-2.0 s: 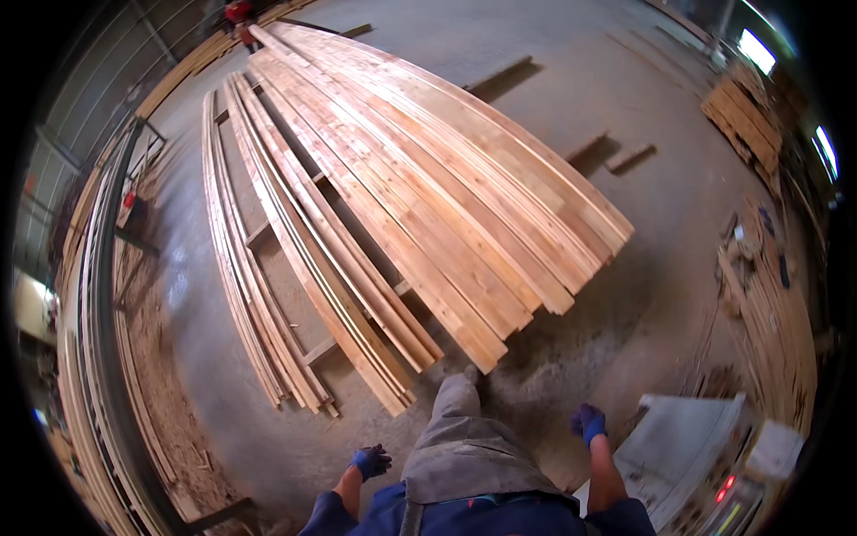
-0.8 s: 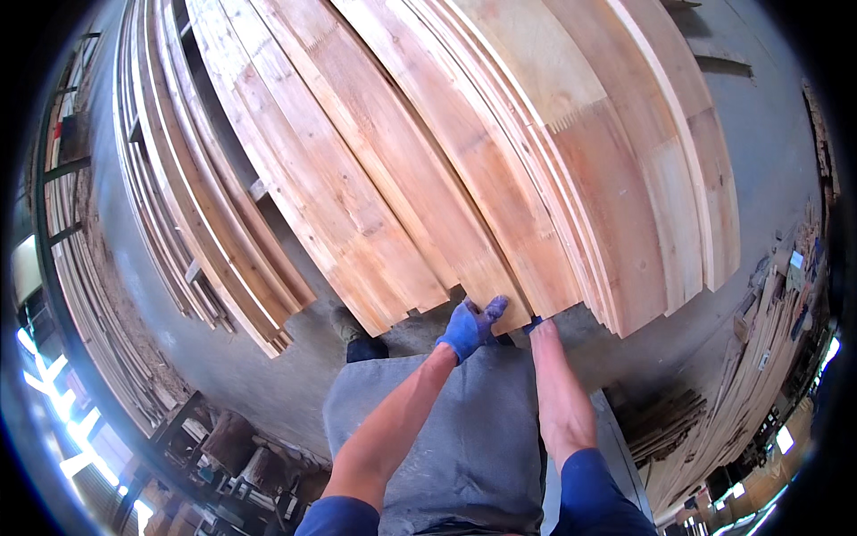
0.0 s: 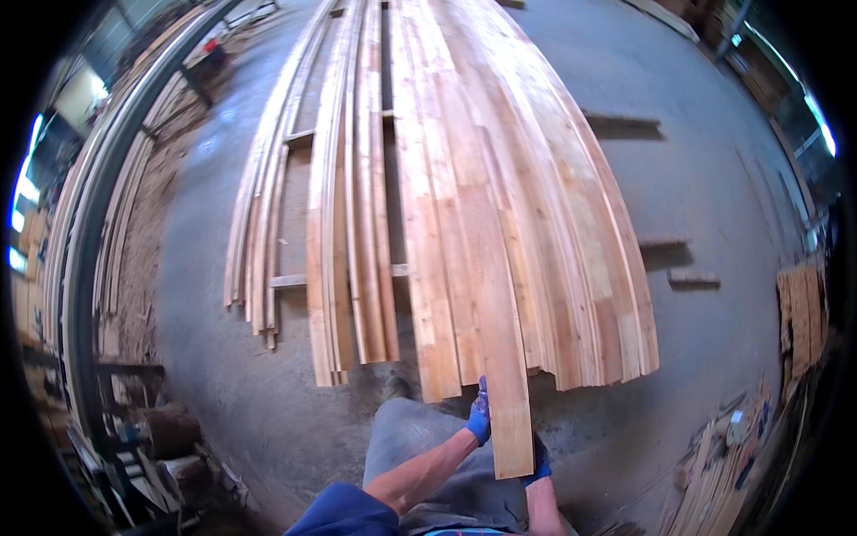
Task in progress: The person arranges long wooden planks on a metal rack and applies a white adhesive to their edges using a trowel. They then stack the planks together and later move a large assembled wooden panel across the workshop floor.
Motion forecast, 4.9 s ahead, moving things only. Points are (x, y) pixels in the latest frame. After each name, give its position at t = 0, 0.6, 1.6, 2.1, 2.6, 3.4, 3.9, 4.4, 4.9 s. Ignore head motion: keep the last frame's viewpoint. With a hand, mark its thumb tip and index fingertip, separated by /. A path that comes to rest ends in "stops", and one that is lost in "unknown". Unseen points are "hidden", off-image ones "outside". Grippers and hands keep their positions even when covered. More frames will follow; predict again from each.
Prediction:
stack of long wooden planks: (475, 214) (300, 196) (135, 196) (129, 194) (98, 220) (72, 254) (93, 272) (88, 306) (95, 311)
bundle of narrow wooden planks: hidden hidden (68, 255) (68, 255) (68, 255) (68, 255) (75, 300) (93, 300) (99, 294)
left hand: (482, 379)/(505, 384) (291, 341)/(317, 342) (144, 345)/(158, 349) (119, 392)/(129, 395) (89, 342)/(98, 347) (72, 348)/(77, 351) (70, 342)/(74, 351) (61, 330)/(59, 333) (61, 329)/(62, 334)
right hand: (532, 432)/(518, 426) (299, 394)/(315, 377) (128, 374)/(137, 372) (132, 253)/(142, 256) (93, 291)/(91, 298) (49, 302)/(48, 297) (59, 306)/(59, 303) (63, 309)/(66, 308) (67, 304)/(71, 301)

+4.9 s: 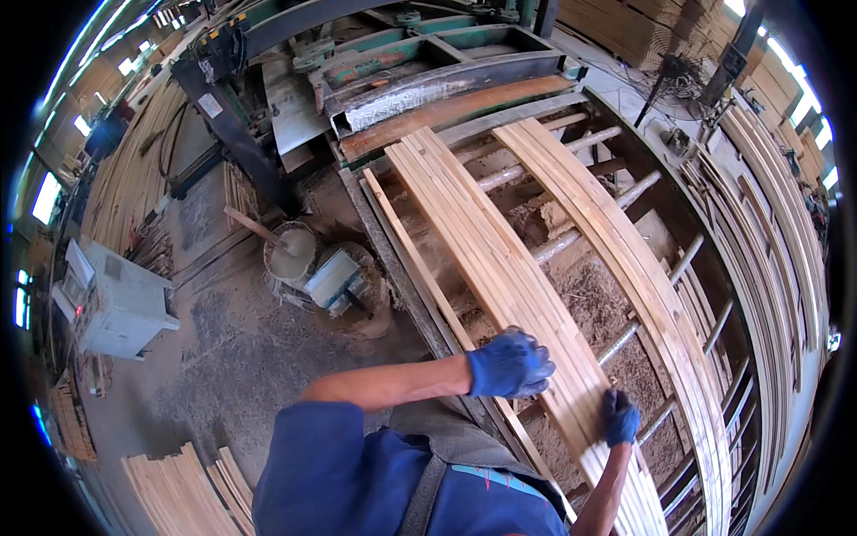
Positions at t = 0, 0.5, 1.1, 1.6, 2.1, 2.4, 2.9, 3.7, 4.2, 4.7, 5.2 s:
stack of long wooden planks: (562, 389) (519, 382) (490, 349) (536, 414) (630, 522) (630, 530) (621, 513) (637, 523) (637, 523) (513, 406) (548, 397)
bundle of narrow wooden planks: (599, 389) (561, 375) (522, 323) (566, 394) (650, 502) (649, 507) (646, 492) (672, 472) (639, 447) (543, 363) (563, 373)
single long wooden plank: (516, 429) (516, 429) (455, 355) hidden hidden hidden hidden hidden hidden hidden hidden
left hand: (542, 382)/(539, 368) (362, 193)/(356, 176) (374, 163)/(383, 150) (418, 172)/(412, 147) (460, 224)/(468, 203) (454, 212)/(459, 198) (460, 231)/(464, 204) (546, 233)/(534, 235) (498, 280)/(514, 250) (478, 344)/(489, 300) (474, 332)/(473, 277)
right hand: (611, 392)/(611, 396) (569, 367)/(573, 374) (507, 320)/(499, 332) (542, 312)/(538, 317) (559, 321)/(562, 326) (541, 332)/(549, 337) (529, 345)/(522, 342) (566, 335)/(580, 315) (553, 345)/(578, 331) (550, 363)/(559, 362) (569, 355)/(573, 362)

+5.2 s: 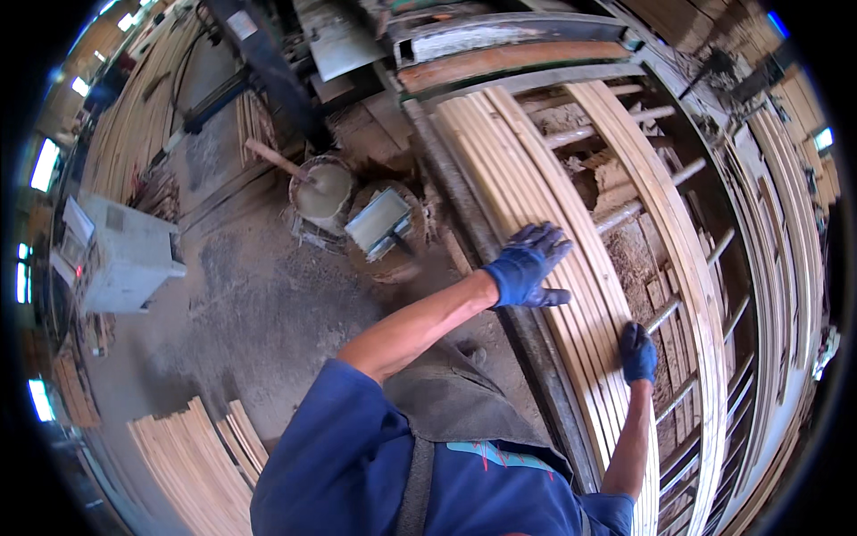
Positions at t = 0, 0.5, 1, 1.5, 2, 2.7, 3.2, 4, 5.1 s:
stack of long wooden planks: (589, 362) (572, 360) stops
bundle of narrow wooden planks: (623, 342) (620, 317) stops
single long wooden plank: hidden hidden hidden hidden hidden (544, 311) (559, 355) (545, 372) (545, 372)
teal box-shaped glue applicator: (379, 222) (378, 221) (374, 202) (652, 378) (548, 116) (627, 367) (580, 242) (540, 135) (666, 522)
left hand: (567, 296)/(567, 239) (310, 370)/(315, 374) (313, 393)/(322, 396) (368, 368)/(372, 376) (355, 352)/(361, 358) (458, 143)/(446, 98) (442, 127)/(440, 101) (489, 328)/(497, 318) unknown
right hand: (631, 326)/(630, 332) (405, 256)/(411, 249) (392, 231)/(399, 225) (643, 401)/(643, 395) (558, 151)/(563, 151) (618, 409)/(620, 396) (595, 299)/(589, 288) (555, 174)/(555, 173) (662, 519)/(660, 514)

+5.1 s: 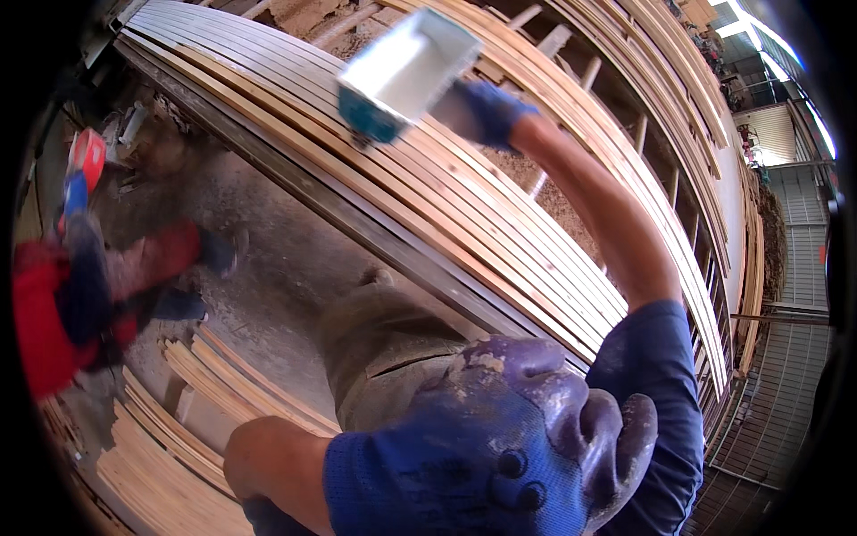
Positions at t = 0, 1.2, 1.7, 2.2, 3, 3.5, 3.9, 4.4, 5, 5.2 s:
single long wooden plank: (428, 248) (428, 248) (428, 248) (428, 248) (428, 248) (428, 248) (428, 248) (428, 248) (699, 461) (700, 462)
teal box-shaped glue applicator: (407, 74) (687, 377) (699, 402) (706, 419) (705, 434) (707, 446) (707, 444) (708, 450) stops
left hand: (634, 514)/(675, 467) (593, 469)/(584, 469) (667, 467)/(668, 464) (709, 478)/(712, 476) (684, 477)/(684, 476) (671, 477)/(667, 478) (673, 475)/(669, 473) (695, 460)/(698, 457) stops
right hand: (443, 110)/(439, 114) (688, 386)/(685, 382) (697, 409)/(696, 406) (703, 422)/(701, 420) (702, 434)/(700, 433) (706, 450)/(705, 450) (705, 450)/(705, 449) (706, 455)/(705, 453) stops

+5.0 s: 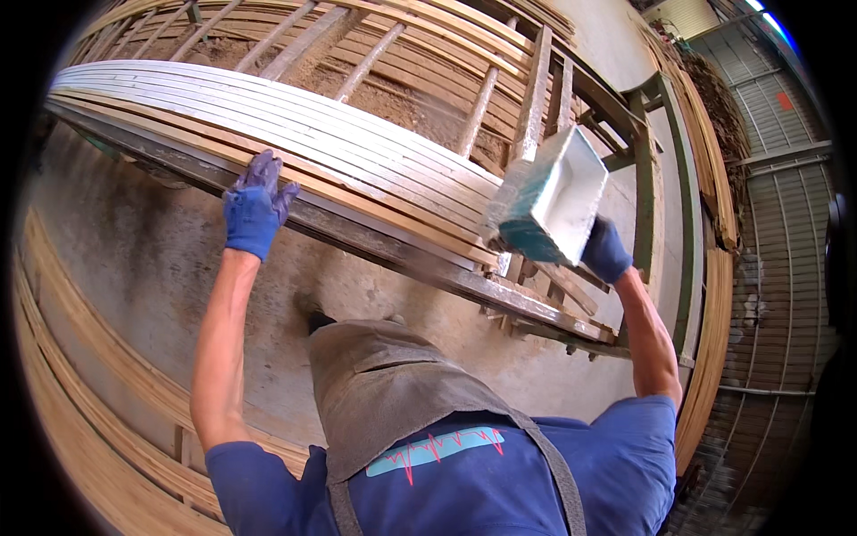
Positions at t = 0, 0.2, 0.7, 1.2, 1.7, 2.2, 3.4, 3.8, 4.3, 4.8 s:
single long wooden plank: (181, 138) (169, 135) (189, 131) (184, 128) (190, 136) (119, 147) (79, 108) stops
teal box-shaped glue applicator: (554, 198) (572, 224) (576, 248) (399, 171) (567, 233) (539, 215) (157, 94) (136, 95) (254, 58) (104, 40)
left hand: (296, 184)/(278, 160) (296, 184)/(279, 159) (292, 194)/(274, 161) (282, 189)/(271, 168) (282, 186)/(275, 167) (283, 181)/(270, 163) (103, 112)/(106, 106) (90, 110)/(89, 106) (93, 114)/(92, 104) (98, 110)/(99, 104)
right hand: (569, 239)/(570, 228) (582, 261)/(583, 250) (587, 282)/(588, 275) (443, 213)/(449, 219) (578, 270)/(579, 263) (552, 250)/(552, 242) (163, 109)/(165, 109) (139, 116)/(144, 113) (242, 81)/(248, 80) (104, 49)/(113, 44)

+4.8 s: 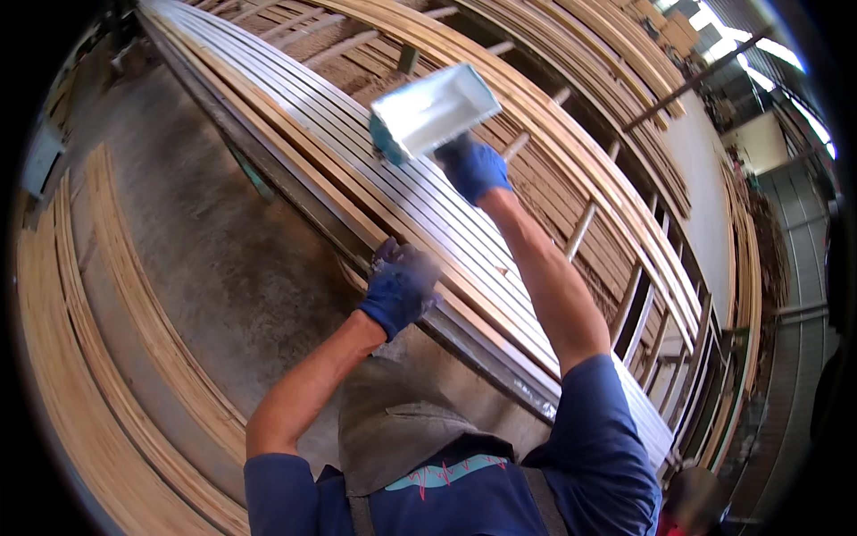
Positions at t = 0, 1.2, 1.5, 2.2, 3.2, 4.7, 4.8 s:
single long wooden plank: (335, 208) (240, 130) (218, 94) (188, 69) (176, 49) stops
teal box-shaped glue applicator: (433, 114) (495, 276) (429, 211) (314, 114) (228, 53) (218, 46) (209, 40)
left hand: (439, 296)/(430, 275) (328, 196)/(330, 179) (258, 122)/(254, 120) (205, 73)/(204, 72) (186, 40)/(183, 42) (178, 51)/(179, 48) (174, 48)/(176, 45)
right hand: (441, 148)/(453, 147) (511, 312)/(507, 311) (433, 249)/(432, 245) (303, 137)/(306, 136) (216, 64)/(221, 63) (208, 56)/(211, 58) (201, 47)/(205, 48)

